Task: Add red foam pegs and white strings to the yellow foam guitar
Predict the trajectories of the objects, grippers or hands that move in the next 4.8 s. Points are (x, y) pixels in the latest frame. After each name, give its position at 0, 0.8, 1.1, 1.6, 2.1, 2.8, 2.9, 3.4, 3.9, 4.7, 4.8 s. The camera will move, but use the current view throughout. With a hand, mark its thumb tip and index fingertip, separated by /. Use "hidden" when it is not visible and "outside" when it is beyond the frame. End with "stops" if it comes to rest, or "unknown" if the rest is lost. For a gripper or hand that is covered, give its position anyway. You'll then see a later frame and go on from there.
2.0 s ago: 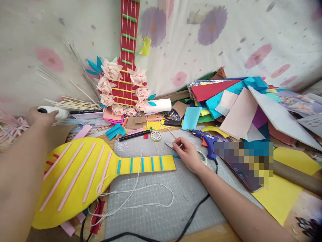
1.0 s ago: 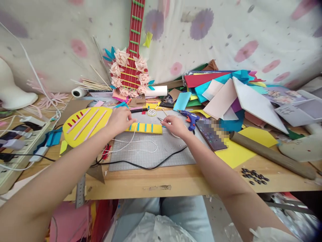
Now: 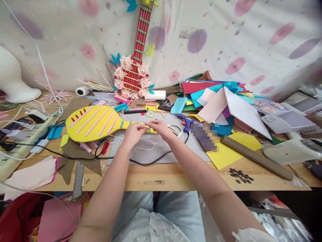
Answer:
white string: (140, 140) (142, 138) (133, 131) (129, 137) stops
left hand: (149, 128)/(146, 132) (141, 123)/(143, 129) (119, 113)/(119, 117) (139, 122)/(138, 124) (140, 126)/(137, 129) (138, 129)/(136, 130) (139, 130)/(137, 131) (142, 132)/(139, 132) (138, 126)/(136, 128) stops
right hand: (145, 123)/(146, 126) (153, 110)/(157, 108) (174, 106)/(176, 105) (144, 116)/(143, 114) (140, 126)/(138, 122) (142, 124)/(139, 120) (142, 125)/(140, 120) (143, 127)/(141, 123) (142, 127)/(141, 126) (138, 128)/(139, 129) (139, 127)/(139, 128)

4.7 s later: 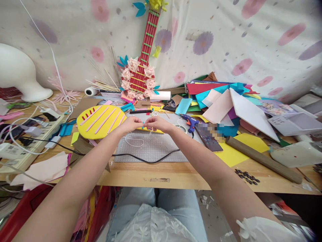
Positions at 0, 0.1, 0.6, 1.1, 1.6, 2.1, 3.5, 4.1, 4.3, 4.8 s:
white string: (137, 136) (137, 136) (135, 132) (140, 106) (139, 109) (144, 116) (148, 110) (144, 138) (143, 138) (146, 141)
left hand: (145, 125)/(143, 126) (145, 126)/(143, 127) (137, 125)/(133, 124) (62, 89)/(75, 98) (107, 92)/(104, 99) (130, 109)/(128, 115) (137, 117)/(135, 123) (151, 121)/(153, 117) (153, 125)/(150, 115) (148, 125)/(149, 122)
right hand: (145, 126)/(146, 128) (146, 126)/(146, 127) (162, 110)/(161, 111) (209, 99)/(210, 98) (175, 110)/(176, 109) (163, 124)/(162, 125) (175, 97)/(175, 89) (154, 114)/(140, 125) (152, 114)/(140, 124) (173, 112)/(173, 119)

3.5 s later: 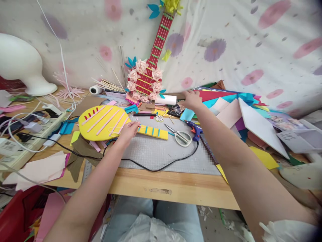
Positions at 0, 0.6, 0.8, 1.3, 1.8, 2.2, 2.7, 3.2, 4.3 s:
white string: (153, 114) (147, 143) (146, 144) (149, 147) (151, 148) (151, 148) (151, 149) (150, 149) (150, 146)
small red foam peg: (151, 117) (151, 117) (151, 117) (151, 117) (151, 117) (151, 117) (153, 117) (142, 112) hidden
left hand: (142, 121)/(139, 127) (157, 127)/(159, 122) (158, 131)/(156, 119) (153, 130)/(154, 127) (140, 119)/(141, 119) (149, 117)/(151, 114) (151, 117)/(150, 118) (141, 114)/(141, 112) unknown
right hand: (182, 102)/(182, 94) (160, 119)/(144, 129) (158, 119)/(144, 128) (180, 119)/(179, 126) (187, 120)/(184, 125) (185, 120)/(185, 125) (185, 120)/(184, 125) (185, 120)/(186, 124) (152, 134)/(156, 126)

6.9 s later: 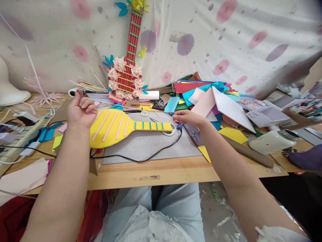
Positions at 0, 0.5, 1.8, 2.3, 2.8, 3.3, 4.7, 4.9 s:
yellow foam guitar: (116, 128) (116, 128) (107, 127) (107, 127) (110, 127) stops
white string: (131, 110) (131, 114) (141, 133) (136, 133) (136, 133) (143, 131) (123, 118) (124, 118)
small blue foam strip: (154, 125) (154, 125) (154, 125) (150, 124) (167, 131) hidden (172, 136) (172, 136)
left hand: (77, 91)/(79, 91) (75, 104)/(77, 96) (113, 109)/(113, 106) (139, 123)/(137, 116) (141, 131)/(142, 120) (144, 106)/(147, 109) (81, 113)/(84, 109) (79, 112)/(81, 108)
right hand: (172, 116)/(175, 121) (175, 126)/(178, 129) (163, 131)/(164, 131) (147, 127)/(149, 127) (169, 134)/(170, 135) (144, 114)/(140, 99) (159, 125)/(162, 128) (159, 126)/(162, 129)

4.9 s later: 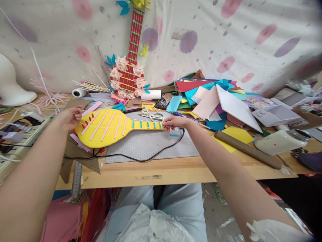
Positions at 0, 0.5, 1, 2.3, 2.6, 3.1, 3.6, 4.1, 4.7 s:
white string: (126, 118) (123, 117) (122, 117) (122, 118) (121, 118) (126, 122) (126, 120) (127, 121) (133, 115)
left hand: (83, 112)/(84, 108) (71, 106)/(68, 104) unknown
right hand: (161, 125)/(164, 128) (162, 124)/(165, 127) (162, 124)/(165, 127) (168, 123)/(170, 127) (168, 123)/(171, 127) (170, 126)/(173, 129) (172, 125)/(173, 128) (171, 125)/(172, 129) (175, 123)/(176, 126)

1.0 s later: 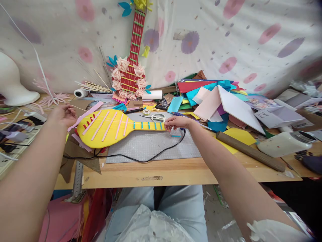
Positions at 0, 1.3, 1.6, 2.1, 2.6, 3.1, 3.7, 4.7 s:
white string: (123, 118) (123, 118) (122, 118) (127, 122) (127, 120) (128, 121) (134, 115) (134, 118)
right hand: (163, 125)/(166, 128) (169, 124)/(171, 128) (169, 124)/(172, 127) (171, 127)/(174, 130) (173, 126)/(174, 128) (172, 126)/(173, 129) (176, 124)/(177, 127) (174, 121)/(177, 124)

